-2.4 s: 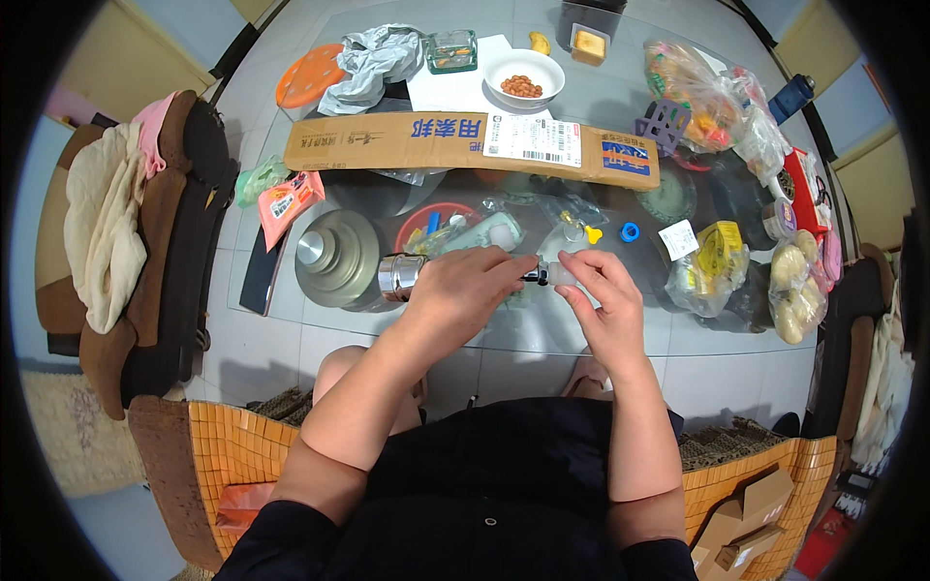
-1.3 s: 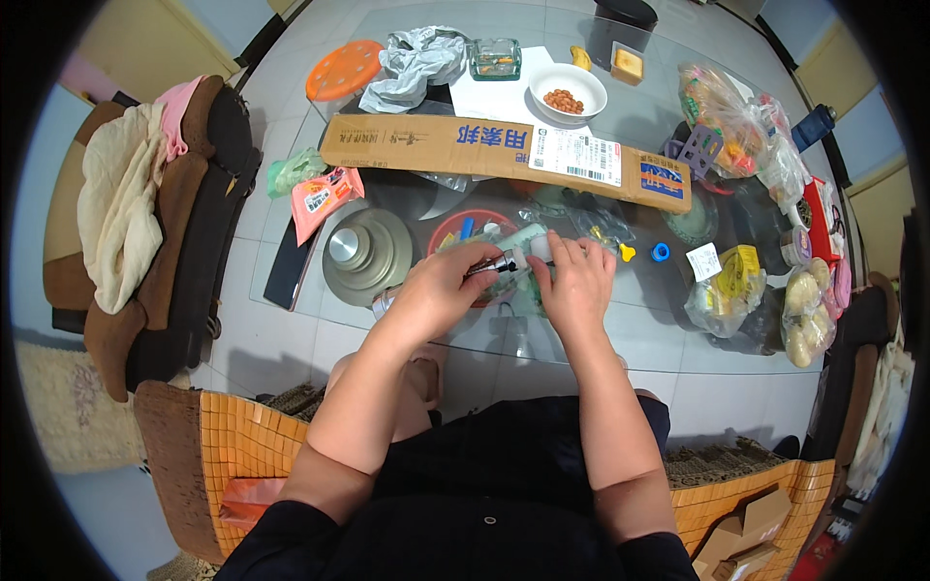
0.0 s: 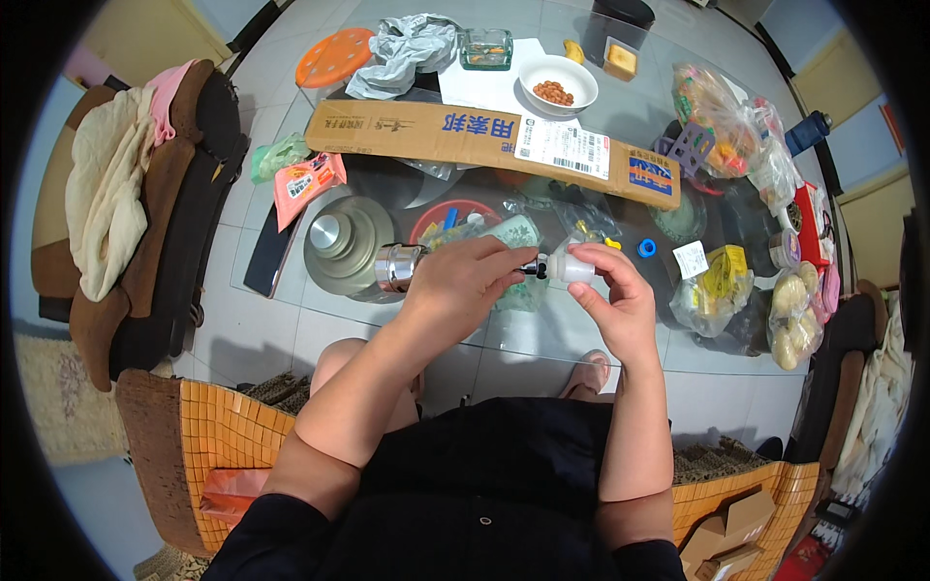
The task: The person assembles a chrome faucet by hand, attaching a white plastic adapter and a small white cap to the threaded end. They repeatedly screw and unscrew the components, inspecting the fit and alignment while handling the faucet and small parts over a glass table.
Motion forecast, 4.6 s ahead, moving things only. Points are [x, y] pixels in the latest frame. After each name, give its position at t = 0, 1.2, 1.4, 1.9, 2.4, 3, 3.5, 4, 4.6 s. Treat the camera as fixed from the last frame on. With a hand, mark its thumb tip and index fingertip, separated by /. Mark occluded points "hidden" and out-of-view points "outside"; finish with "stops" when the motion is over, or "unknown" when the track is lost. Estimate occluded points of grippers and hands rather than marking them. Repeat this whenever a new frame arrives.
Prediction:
chrome faucet sprayer with flexible neck: [436, 267] [507, 361] [506, 366] [532, 366] [510, 378] [509, 377] [558, 357] [550, 376] [543, 373]
white plastic adapter: [573, 267] [594, 262] [590, 264] [601, 267] [600, 272] [600, 272] [618, 276] [631, 289] [623, 291]
left hand: [518, 281]/[529, 251] [565, 290]/[569, 304] [564, 290]/[571, 305] [581, 293]/[587, 307] [578, 302]/[574, 316] [578, 300]/[578, 311] [586, 325]/[597, 305] [594, 312]/[589, 350] [596, 319]/[590, 334]
right hand: [571, 289]/[575, 254] [616, 266]/[591, 233] [609, 268]/[585, 234] [618, 261]/[595, 226] [605, 266]/[582, 253] [618, 272]/[593, 243] [641, 275]/[615, 244] [666, 263]/[632, 268] [649, 280]/[614, 250]

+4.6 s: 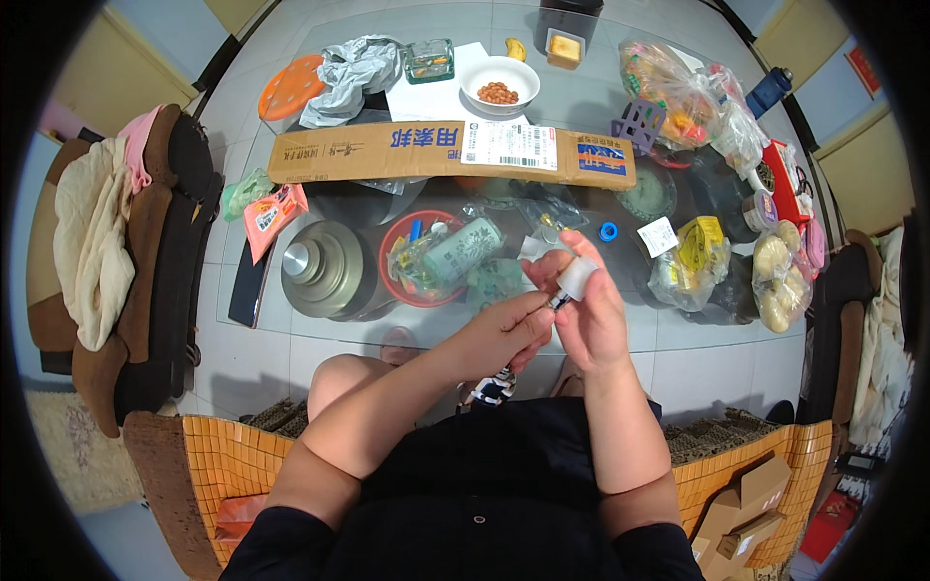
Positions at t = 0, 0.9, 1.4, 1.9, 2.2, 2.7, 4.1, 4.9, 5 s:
chrome faucet sprayer with flexible neck: [509, 369] [546, 316] [504, 373] [522, 385] [500, 389] [446, 304] [468, 271] [464, 291] [463, 291]
white plastic adapter: [575, 277] [579, 289] [572, 292] [583, 308] [582, 313] [465, 244] [508, 246] stops
left hand: [553, 309]/[553, 324] [547, 323]/[546, 315] [543, 329]/[545, 320] [559, 339]/[570, 299] [552, 335]/[555, 330] [455, 273]/[471, 250] [485, 275]/[482, 259] [489, 269]/[492, 260] [489, 269]/[493, 260]
right hand: [600, 263]/[562, 238] [577, 308]/[552, 277] [548, 313]/[551, 282] [549, 323]/[568, 276] [632, 311]/[568, 271] [527, 260]/[529, 233] [543, 271]/[543, 247] [656, 246]/[683, 233] [652, 245]/[680, 230]

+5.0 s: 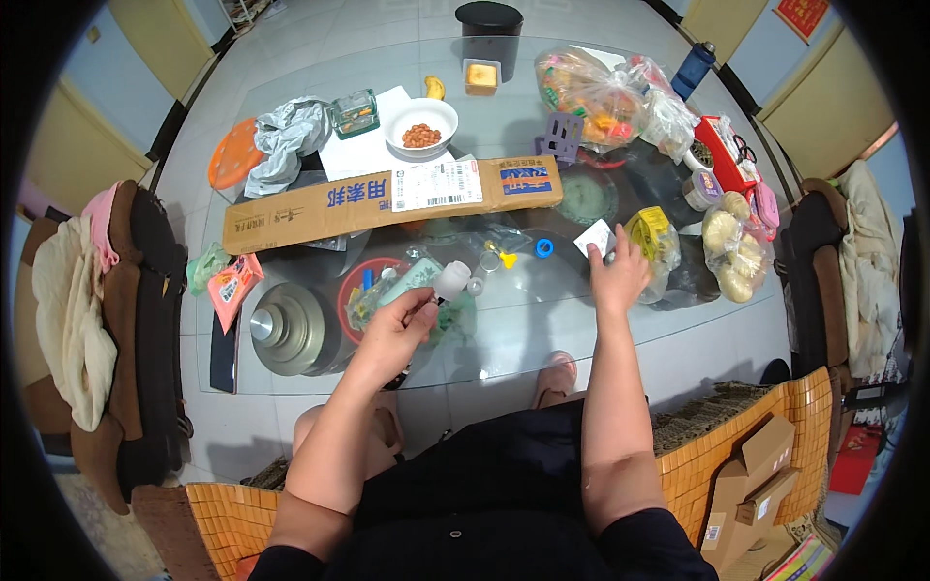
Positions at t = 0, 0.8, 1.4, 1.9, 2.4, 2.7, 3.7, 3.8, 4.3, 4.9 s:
chrome faucet sprayer with flexible neck: [414, 331] [429, 342] [433, 348] [436, 354] [440, 348] [437, 350] [436, 348] [436, 346] [443, 339] [438, 333]
white plastic adapter: [452, 280] [414, 252] [445, 264] [456, 276] [461, 275] [456, 276] [454, 274] [454, 273] [441, 249] [427, 244]
small white paper card: [594, 240] [526, 268] [496, 279] [573, 271] [574, 270] [574, 267] [574, 260] stops
left hand: [433, 307]/[437, 298] [453, 294]/[453, 279] [467, 296]/[466, 287] [468, 310]/[468, 291] [475, 308]/[475, 288] [471, 308]/[465, 299] [468, 307]/[467, 295] [469, 306]/[468, 294] [445, 281]/[460, 278] [430, 272]/[449, 276]
right hand: [595, 249]/[620, 229] [522, 283]/[529, 257] [512, 282]/[524, 246] [587, 278]/[594, 251] [590, 279]/[597, 247] [590, 277]/[589, 263] [589, 276]/[588, 259] stops

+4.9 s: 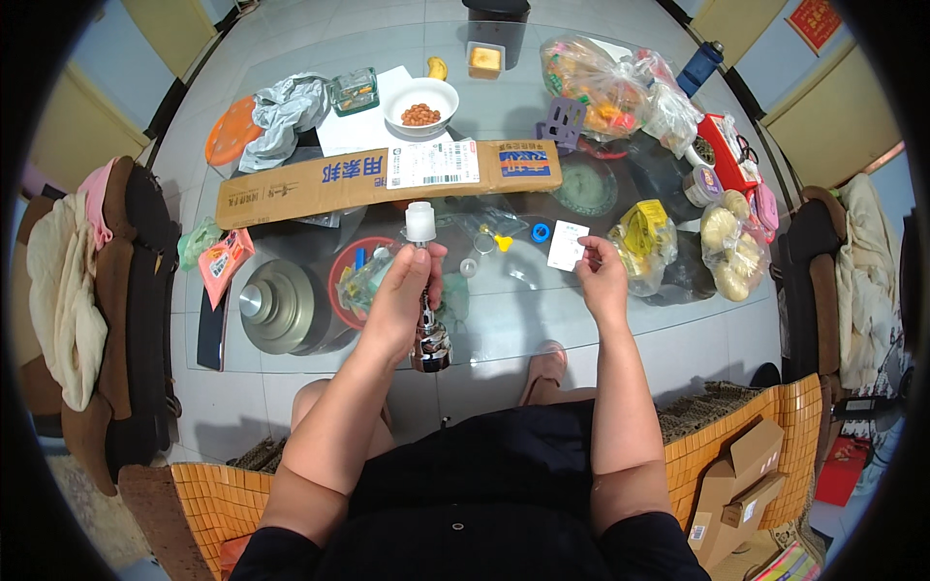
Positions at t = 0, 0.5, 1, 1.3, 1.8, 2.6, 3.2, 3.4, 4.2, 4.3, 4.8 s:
white plastic adapter: [420, 222] [422, 225] [422, 225] [420, 224] [413, 222] [414, 223] [416, 222] hidden hidden hidden [487, 276]
small white paper card: [568, 245] [568, 239] [570, 239] [568, 239] [585, 234] [590, 253] [585, 237] [579, 237] [587, 232] stops
right hand: [581, 263]/[582, 242] [583, 258]/[582, 237] [583, 257]/[584, 235] [583, 257]/[583, 234] [593, 245]/[591, 230] [609, 257]/[610, 233] [592, 279]/[581, 257] [595, 278]/[584, 255] [589, 283]/[581, 251] [589, 282]/[581, 249] [518, 275]/[502, 274]

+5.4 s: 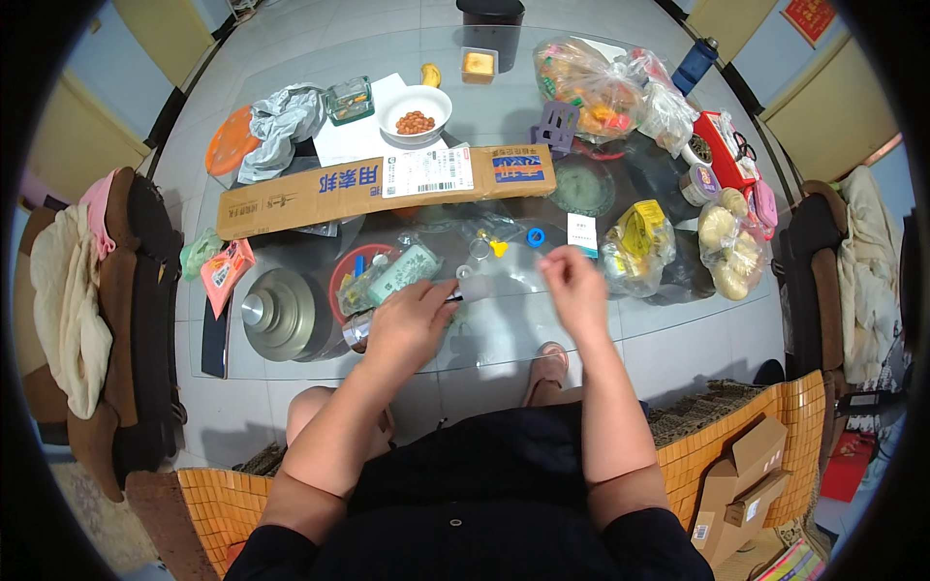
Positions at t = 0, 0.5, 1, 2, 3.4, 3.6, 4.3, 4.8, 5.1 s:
chrome faucet sprayer with flexible neck: [400, 320] [400, 315] [397, 314] [412, 310] [443, 385] [443, 333] [441, 384] [449, 253] [366, 269]
white plastic adapter: [475, 288] [474, 282] [468, 274] [471, 269] [502, 336] [520, 300] [520, 346] [518, 295] [445, 352]
left hand: [454, 307]/[452, 285] [454, 301]/[448, 280] [449, 298]/[443, 276] [454, 292]/[447, 273] [494, 349]/[500, 363] [474, 328]/[467, 310] [470, 371]/[479, 388] [414, 270]/[419, 235] [376, 238]/[406, 267]
right hand: [544, 267]/[552, 262] [576, 258]/[589, 251] [576, 255]/[584, 256] [593, 285]/[592, 253] [502, 317]/[504, 314] [512, 278]/[518, 293] [515, 328]/[514, 328] [529, 266]/[511, 291] [437, 333]/[426, 358]

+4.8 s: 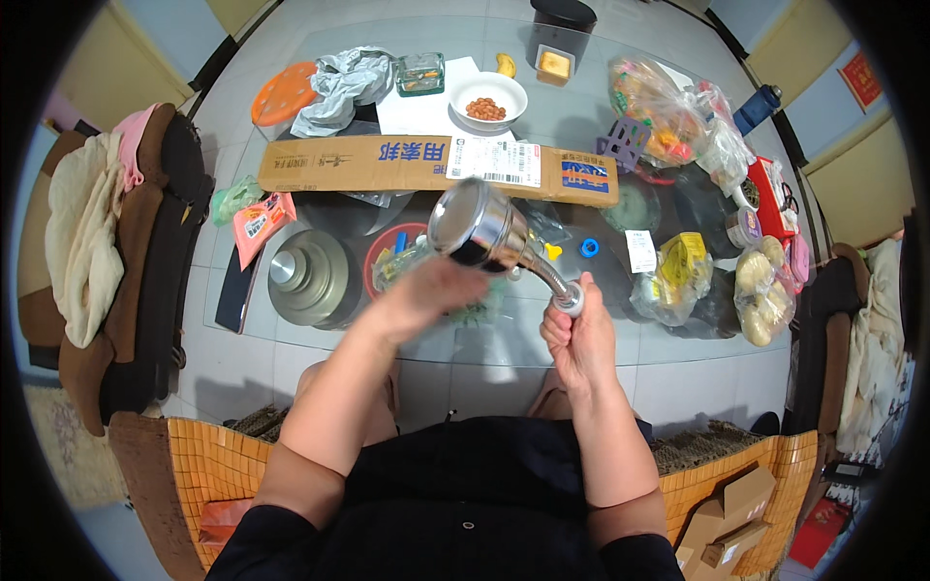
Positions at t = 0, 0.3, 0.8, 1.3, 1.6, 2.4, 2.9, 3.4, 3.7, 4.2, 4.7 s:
chrome faucet sprayer with flexible neck: [509, 247] [429, 248] [327, 215] [371, 243] [374, 248] [392, 248] [391, 249] [449, 249] [456, 249] [456, 247] [499, 239]
white plastic adapter: [570, 302] [490, 347] [507, 324] [479, 292] [472, 292] [489, 285] [499, 277] hidden hidden hidden hidden
left hand: [475, 258]/[482, 223] [445, 217]/[473, 253] [322, 177]/[341, 198] [369, 203]/[375, 217] [371, 205]/[381, 219] [395, 206]/[427, 241] [384, 209]/[420, 234] [474, 224]/[481, 270] [480, 222]/[486, 264] [481, 219]/[492, 256] [464, 231]/[503, 200]
right hand: [585, 275]/[563, 297] [487, 327]/[468, 350] [476, 327]/[489, 334] [497, 291]/[465, 276] [479, 295]/[468, 285] [496, 266]/[476, 282] [501, 267]/[495, 272] [459, 352]/[466, 356] [464, 338]/[473, 349] [473, 314]/[481, 329] [483, 368]/[507, 362]

